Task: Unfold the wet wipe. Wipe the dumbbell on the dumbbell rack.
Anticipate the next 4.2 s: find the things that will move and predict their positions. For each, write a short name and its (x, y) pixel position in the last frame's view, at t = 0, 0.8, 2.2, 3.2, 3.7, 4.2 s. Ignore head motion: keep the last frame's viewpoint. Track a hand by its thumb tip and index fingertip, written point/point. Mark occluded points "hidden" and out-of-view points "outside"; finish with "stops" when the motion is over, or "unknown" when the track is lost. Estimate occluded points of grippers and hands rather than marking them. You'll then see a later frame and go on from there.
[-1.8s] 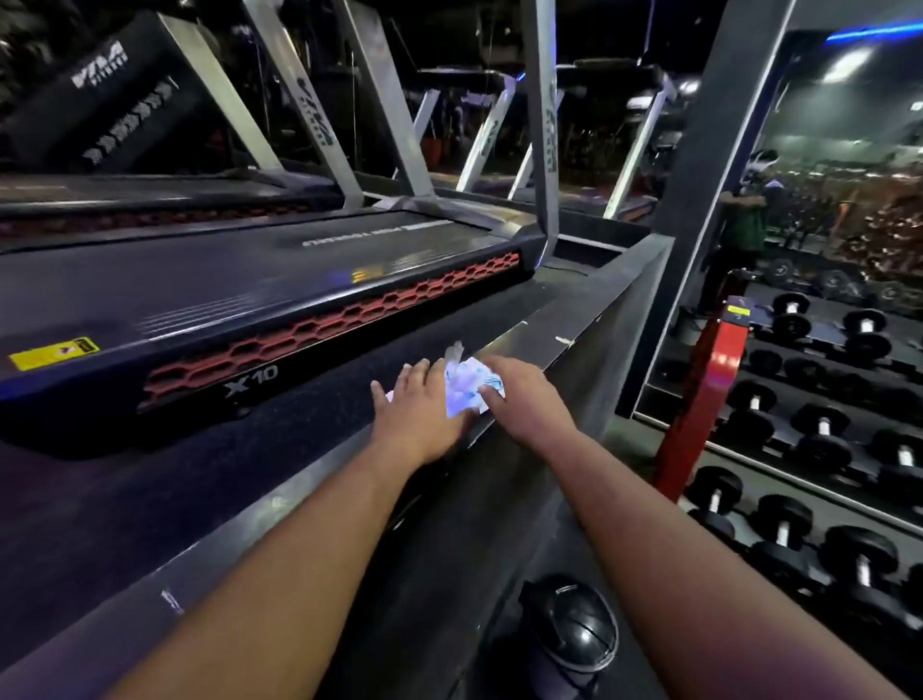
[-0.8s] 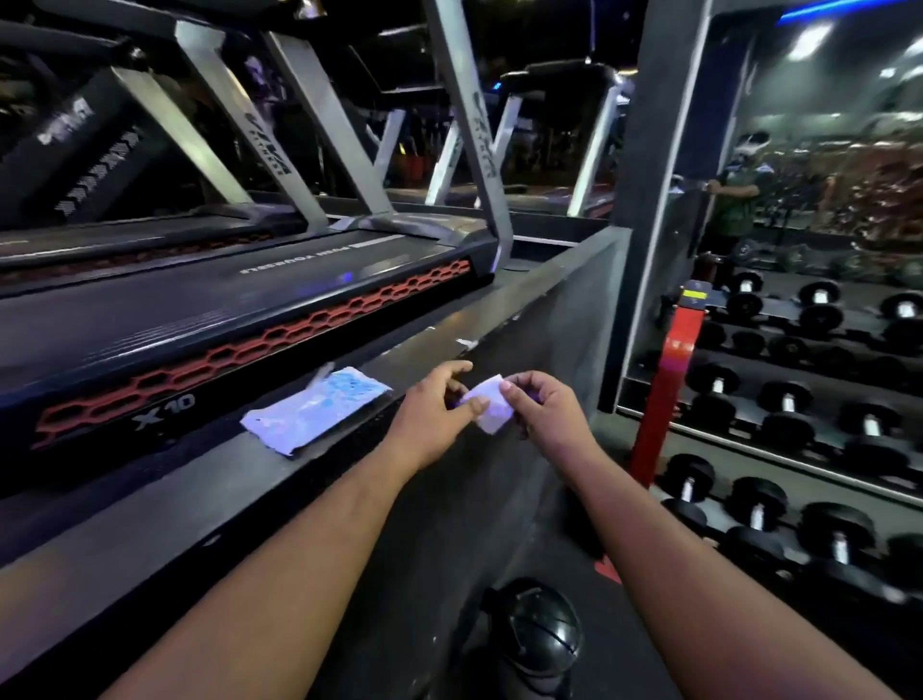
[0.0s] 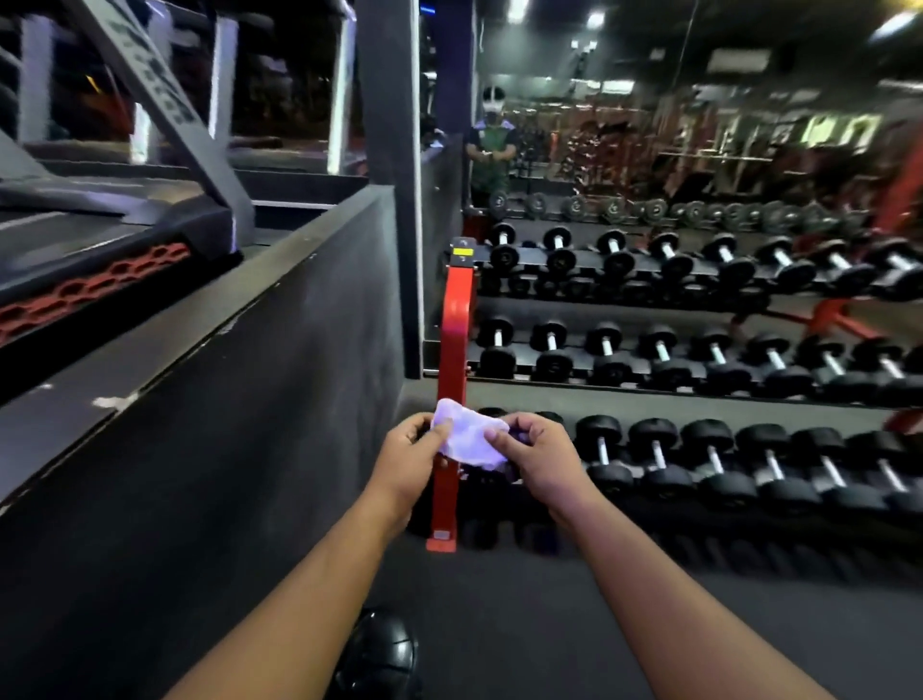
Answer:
white wet wipe: (470, 436) (520, 353) (536, 263) (527, 231) (501, 245) (503, 241)
left hand: (447, 423)/(455, 431) (513, 330)/(513, 345) (533, 262)/(530, 263) (522, 242)/(507, 240) (518, 242)/(500, 242) (513, 248)/(498, 241)
right hand: (486, 432)/(489, 439) (530, 355)/(530, 348) (544, 262)/(537, 252) (529, 231)/(525, 226) (510, 252)/(499, 249) (512, 248)/(501, 239)

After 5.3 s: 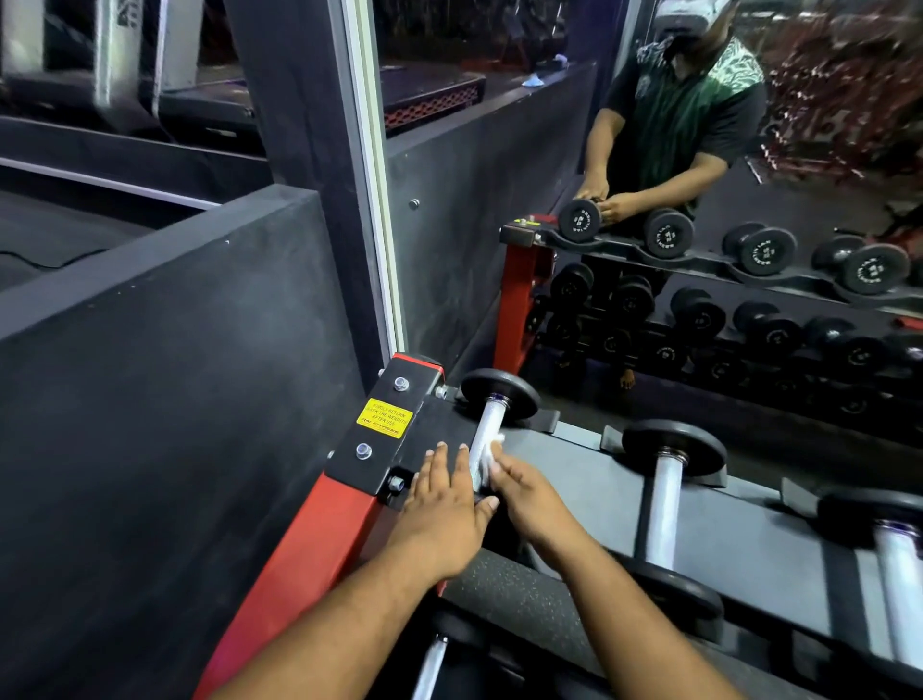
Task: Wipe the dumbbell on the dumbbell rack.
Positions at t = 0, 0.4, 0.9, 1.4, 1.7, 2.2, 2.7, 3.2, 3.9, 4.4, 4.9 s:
white wet wipe: (489, 459) (503, 437) (485, 429) (496, 448) (494, 459) (491, 439) (474, 444) (486, 410) (491, 419) (487, 429) (466, 440)
right hand: (483, 461)/(476, 449) (492, 434)/(485, 421) (480, 408)/(468, 414) (489, 430)/(477, 437) (482, 437)/(471, 449) (492, 465)/(484, 427) (496, 487)/(465, 461) (499, 456)/(479, 405) (496, 467)/(480, 416) (481, 419)/(472, 418) (464, 438)/(452, 439)

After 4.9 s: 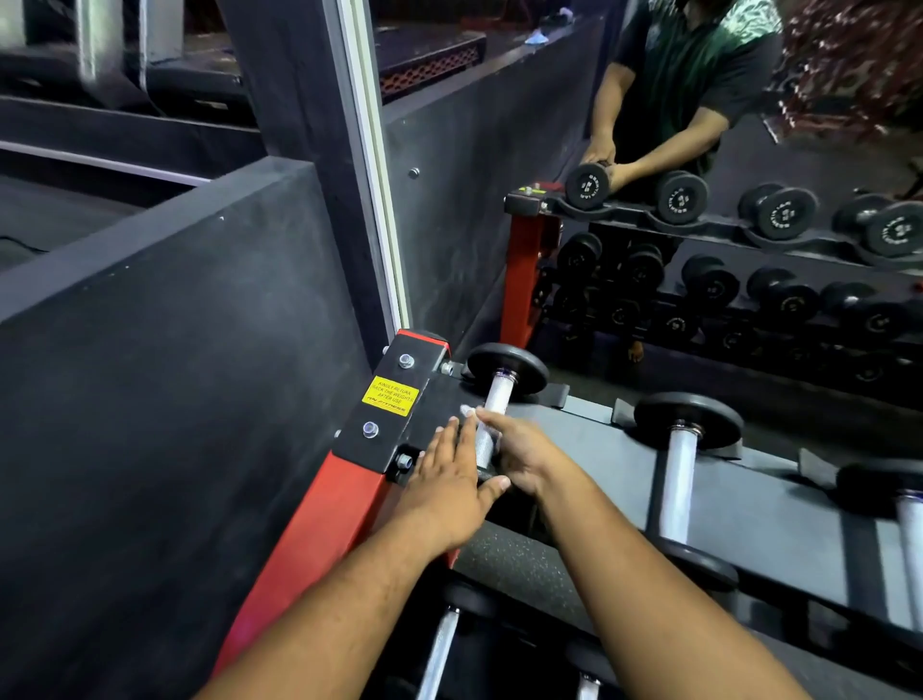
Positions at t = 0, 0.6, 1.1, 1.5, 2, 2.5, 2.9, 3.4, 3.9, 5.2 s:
white wet wipe: (475, 419) (486, 392) (488, 399) (501, 417) (497, 449) (510, 428) (489, 444) (669, 467) (679, 452) (691, 475)
left hand: (502, 471)/(466, 410) (504, 473)/(466, 410) (502, 473)/(464, 410) (502, 473)/(464, 411) (503, 474)/(465, 410) (503, 473)/(464, 410) (504, 474)/(462, 411) (623, 528)/(574, 454) (731, 562)/(648, 485) (727, 563)/(652, 477)
right hand: (472, 416)/(460, 417) (508, 427)/(492, 398) (506, 447)/(478, 398) (495, 429)/(496, 403) (485, 428)/(474, 432) (505, 438)/(490, 433) (502, 482)/(469, 455) (698, 491)/(663, 461) (702, 505)/(667, 447) (704, 516)/(682, 472)

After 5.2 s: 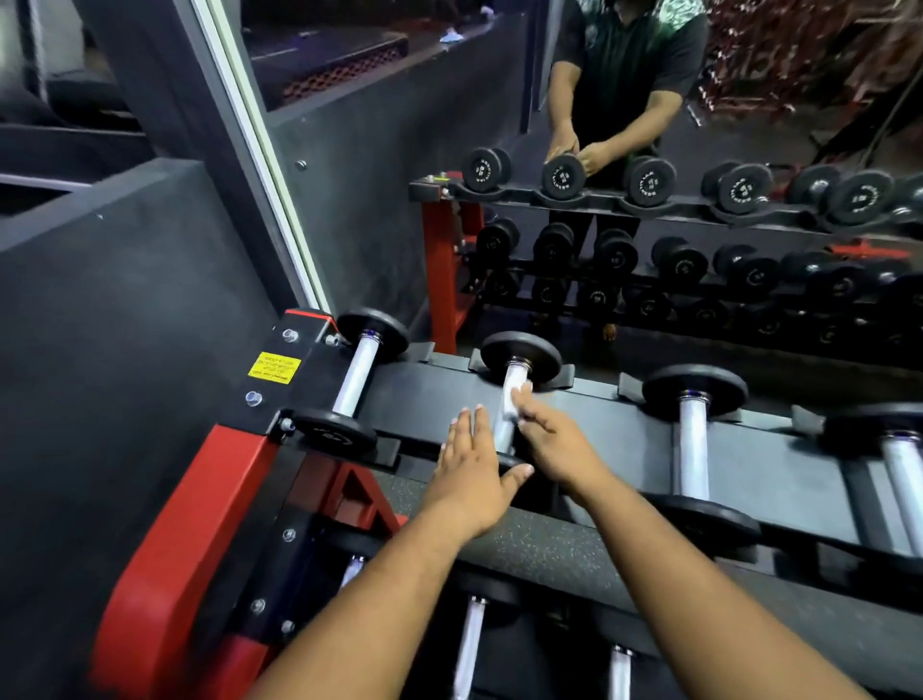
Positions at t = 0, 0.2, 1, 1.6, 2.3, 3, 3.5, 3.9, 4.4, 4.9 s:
white wet wipe: (516, 400) (520, 408) (527, 412) (509, 403) (515, 437) (499, 394) (501, 424) (515, 391) (531, 388) (508, 395)
right hand: (525, 431)/(511, 399) (519, 423)/(511, 398) (515, 396)/(512, 393) (510, 390)/(501, 390) (510, 426)/(497, 427) (521, 436)/(496, 408) (536, 447)/(495, 420) (535, 436)/(512, 385) (518, 399)/(520, 375) (507, 387)/(495, 387)

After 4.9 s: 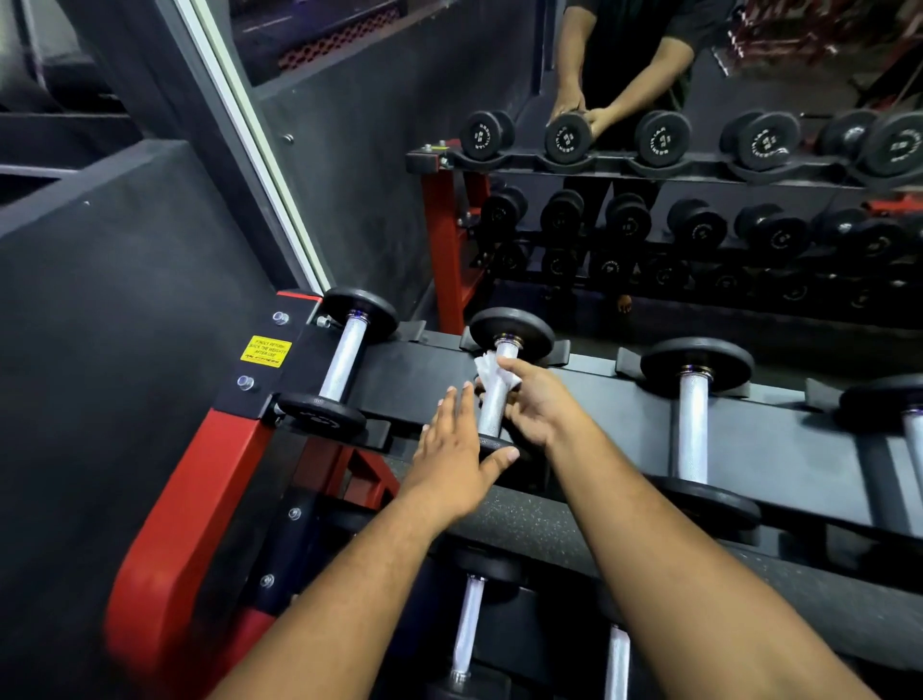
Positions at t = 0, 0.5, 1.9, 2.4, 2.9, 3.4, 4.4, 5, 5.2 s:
white wet wipe: (496, 374) (512, 383) (483, 406) (509, 385) (501, 375) (499, 360) (716, 431) (689, 408) (693, 435)
left hand: (512, 445)/(463, 379) (514, 447)/(464, 379) (512, 442)/(452, 383) (510, 442)/(462, 391) (509, 440)/(461, 386) (512, 440)/(466, 387) (748, 507)/(663, 443) (740, 493)/(657, 433) (744, 496)/(659, 433)
right hand: (494, 366)/(483, 366) (503, 386)/(491, 375) (511, 431)/(472, 405) (497, 402)/(489, 380) (500, 374)/(489, 365) (517, 395)/(486, 361) (763, 469)/(704, 434) (720, 466)/(675, 413) (733, 474)/(678, 433)

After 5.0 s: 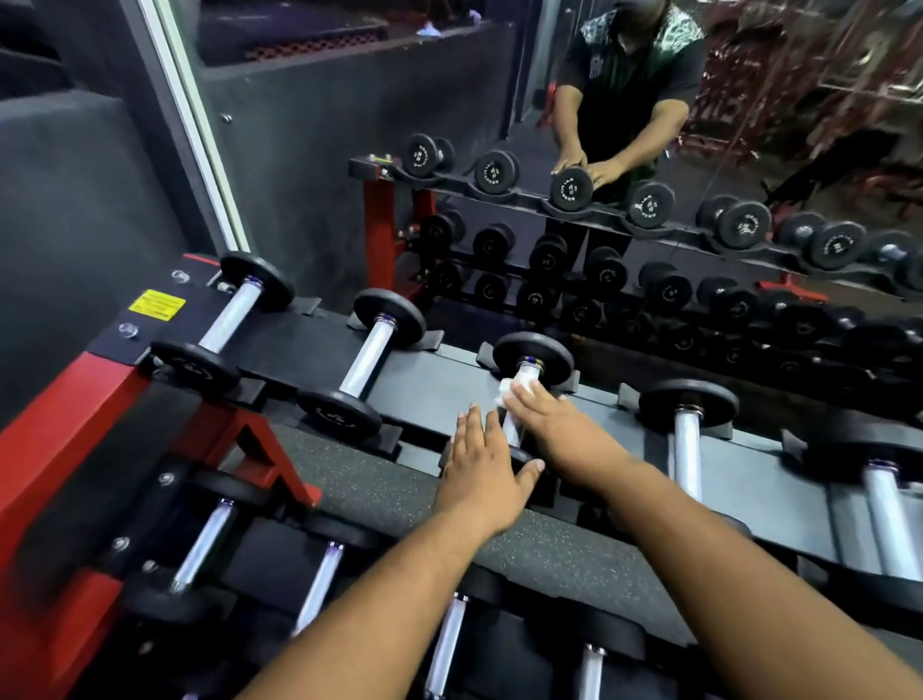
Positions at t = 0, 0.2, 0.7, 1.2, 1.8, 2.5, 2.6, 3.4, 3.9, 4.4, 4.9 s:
white wet wipe: (516, 388) (514, 409) (523, 375) (525, 382) (534, 400) (540, 394) (525, 389) (522, 404) (529, 428) (535, 377) (519, 381)
right hand: (534, 438)/(504, 390) (540, 444)/(503, 406) (539, 422)/(514, 370) (532, 418)/(517, 377) (524, 413)/(515, 408) (522, 374)/(516, 382) (520, 366)/(513, 376) (517, 384)/(511, 392) (528, 410)/(519, 418) (542, 391)/(528, 376) (518, 425)/(509, 416)

